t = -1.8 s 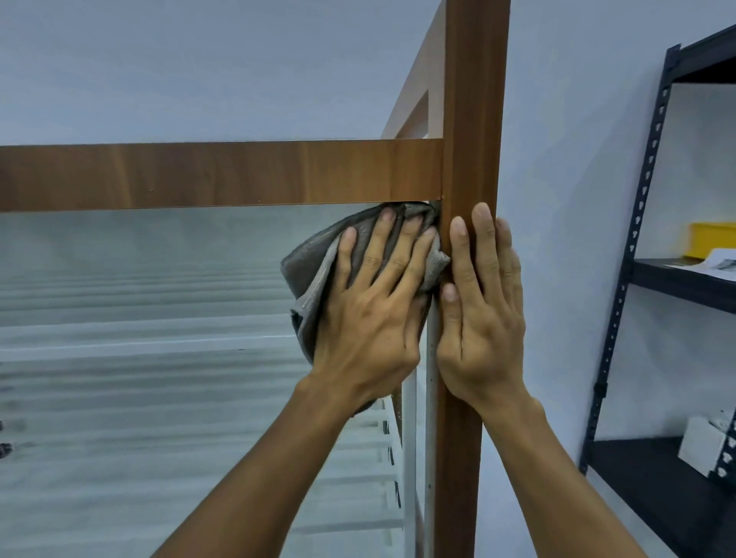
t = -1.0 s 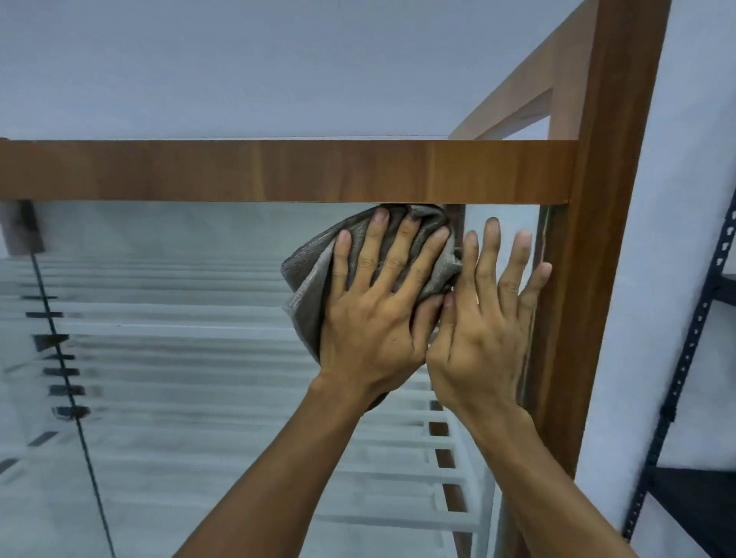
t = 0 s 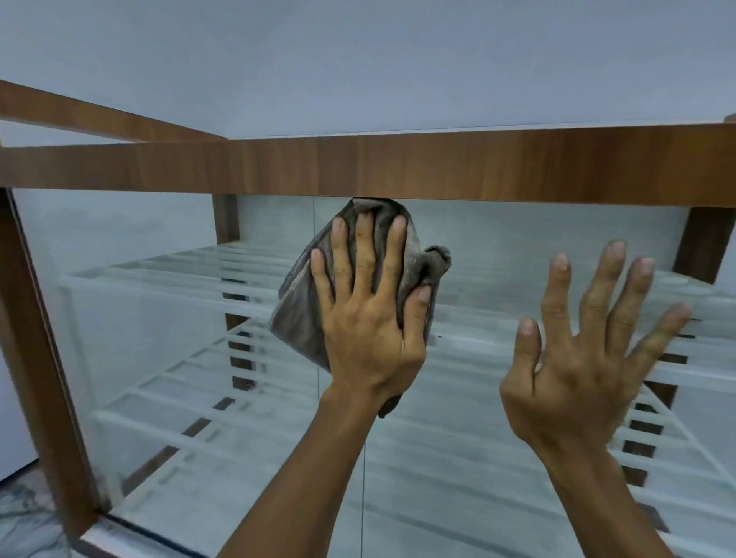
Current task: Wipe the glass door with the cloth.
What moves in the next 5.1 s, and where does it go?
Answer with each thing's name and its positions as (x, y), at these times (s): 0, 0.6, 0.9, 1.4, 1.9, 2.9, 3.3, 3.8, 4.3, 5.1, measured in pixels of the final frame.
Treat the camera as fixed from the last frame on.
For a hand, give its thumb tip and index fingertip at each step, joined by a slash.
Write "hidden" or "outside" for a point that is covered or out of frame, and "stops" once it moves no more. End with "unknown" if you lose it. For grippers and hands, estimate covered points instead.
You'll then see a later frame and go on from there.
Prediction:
gray cleaning cloth: (357, 293) (367, 310) (436, 327) (624, 365) (704, 384) outside outside outside outside (655, 376)
left hand: (418, 276)/(388, 219) (431, 288)/(394, 232) (504, 312)/(469, 252) outside/(705, 289) outside outside outside outside outside outside
right hand: (536, 310)/(576, 248) (553, 334)/(571, 273) (646, 365)/(682, 305) outside outside outside outside outside outside outside

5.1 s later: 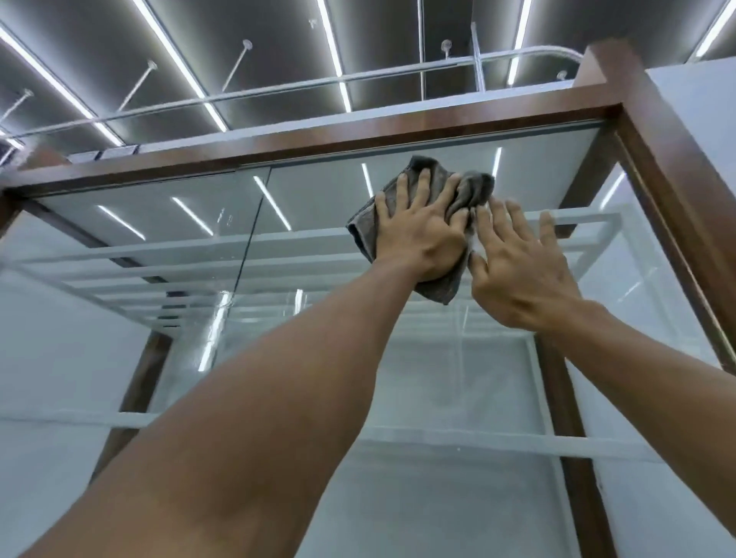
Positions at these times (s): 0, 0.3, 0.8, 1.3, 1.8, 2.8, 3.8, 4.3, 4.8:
gray cleaning cloth: (419, 224) (294, 233) (238, 270) (219, 299) (263, 292) (376, 329) (514, 308) (613, 311) (606, 328)
left hand: (461, 207)/(453, 170) (329, 213)/(320, 182) (279, 250)/(274, 214) (259, 280)/(250, 239) (308, 268)/(290, 230) (423, 315)/(419, 261) (588, 293)/(565, 237) (712, 300)/(684, 232) (709, 326)/(686, 260)
right hand: (472, 246)/(484, 203) (390, 259)/(407, 214) (277, 270)/(287, 220) (291, 306)/(295, 259) (348, 327)/(354, 268) (474, 343)/(474, 278) (620, 360)/(604, 287) outside outside

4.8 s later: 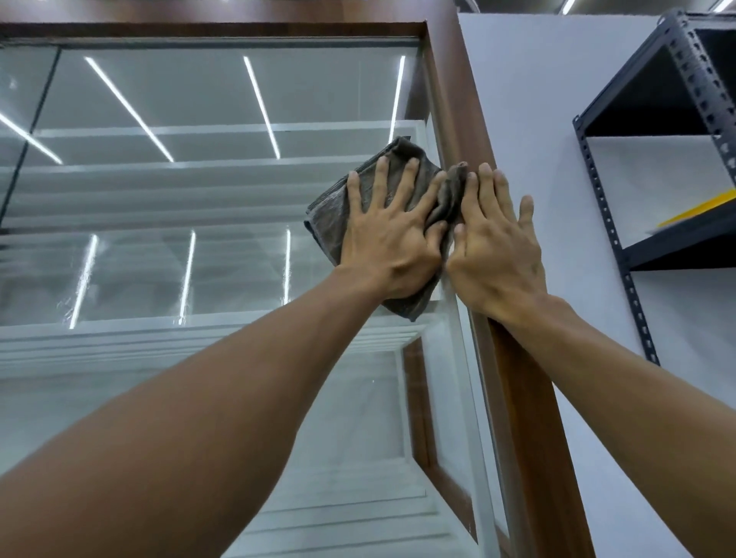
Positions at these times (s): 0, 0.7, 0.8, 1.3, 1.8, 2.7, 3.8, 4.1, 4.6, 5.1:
gray cleaning cloth: (384, 223) (151, 243) (115, 244) outside (59, 287) (200, 258) (378, 258) (386, 249) (400, 260) (309, 295)
left hand: (445, 215)/(440, 164) (203, 231)/(202, 177) (168, 230)/(162, 175) (39, 311)/(26, 245) (111, 273)/(109, 215) (257, 239)/(238, 186) (441, 252)/(425, 193) (447, 245)/(437, 188) (455, 259)/(449, 200) (358, 293)/(357, 231)
right hand: (459, 220)/(476, 170) (252, 257)/(279, 201) (209, 265)/(232, 205) (83, 304)/(113, 238) (174, 307)/(193, 243) (306, 300)/(318, 238) (381, 408)/(406, 338) (387, 414)/(409, 343) (398, 457)/(407, 384) (375, 425)/(391, 352)

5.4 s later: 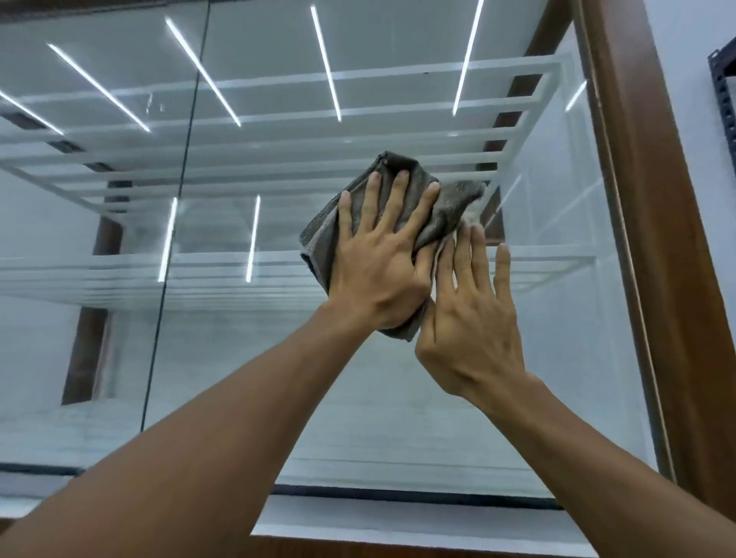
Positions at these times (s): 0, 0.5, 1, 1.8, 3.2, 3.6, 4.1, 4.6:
gray cleaning cloth: (384, 239) (172, 262) (145, 324) (225, 312) (445, 304) (540, 275) (533, 326) (366, 324)
left hand: (432, 238)/(430, 181) (217, 248)/(201, 194) (191, 300)/(165, 253) (284, 297)/(272, 241) (523, 312)/(511, 248) (634, 273)/(610, 207) (609, 338)/(598, 273) (427, 325)/(415, 263)
right hand: (432, 295)/(451, 235) (311, 263)/(322, 208) (288, 298)/(296, 240) (348, 325)/(352, 264) (536, 326)/(538, 265) (652, 320)/(659, 248) (650, 322)/(666, 260) (452, 342)/(467, 280)

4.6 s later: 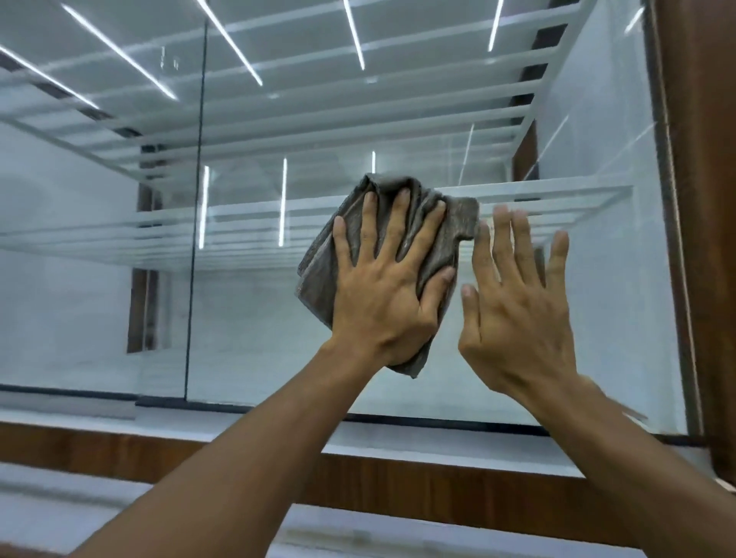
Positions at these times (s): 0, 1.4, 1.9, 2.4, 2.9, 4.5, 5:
gray cleaning cloth: (383, 267) (183, 308) (256, 316) (348, 319) (401, 284) (478, 379) (352, 373)
left hand: (444, 266)/(432, 204) (236, 297)/(205, 242) (317, 303)/(285, 249) (405, 327)/(391, 259) (470, 281)/(439, 215) (519, 440)/(563, 399) unknown
right hand: (469, 282)/(486, 218) (305, 317)/(318, 246) (368, 334)/(371, 271) (485, 312)/(499, 247) (526, 320)/(538, 254) (564, 425)/(619, 333) (430, 397)/(444, 314)

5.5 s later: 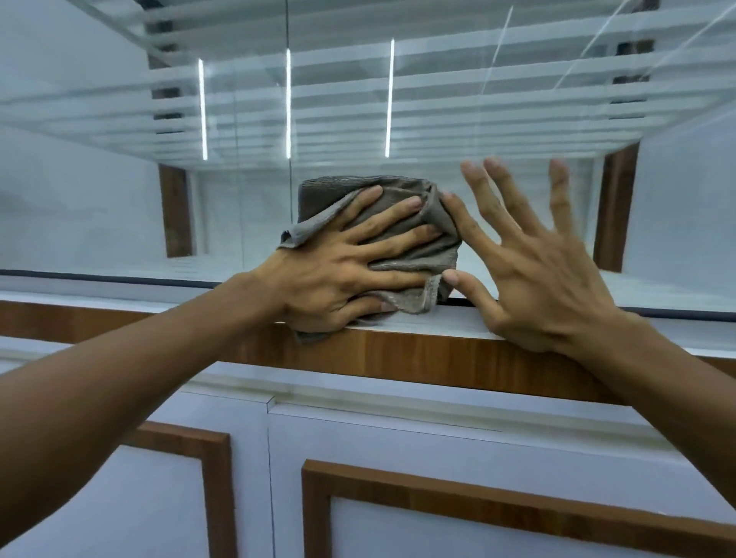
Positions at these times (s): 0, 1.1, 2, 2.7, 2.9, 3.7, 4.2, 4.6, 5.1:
gray cleaning cloth: (370, 250) (452, 92) outside outside outside outside outside outside outside
left hand: (399, 288)/(440, 253) (529, 93)/outside outside outside outside outside outside outside outside
right hand: (449, 263)/(456, 182) (577, 88)/outside outside outside outside outside outside outside outside

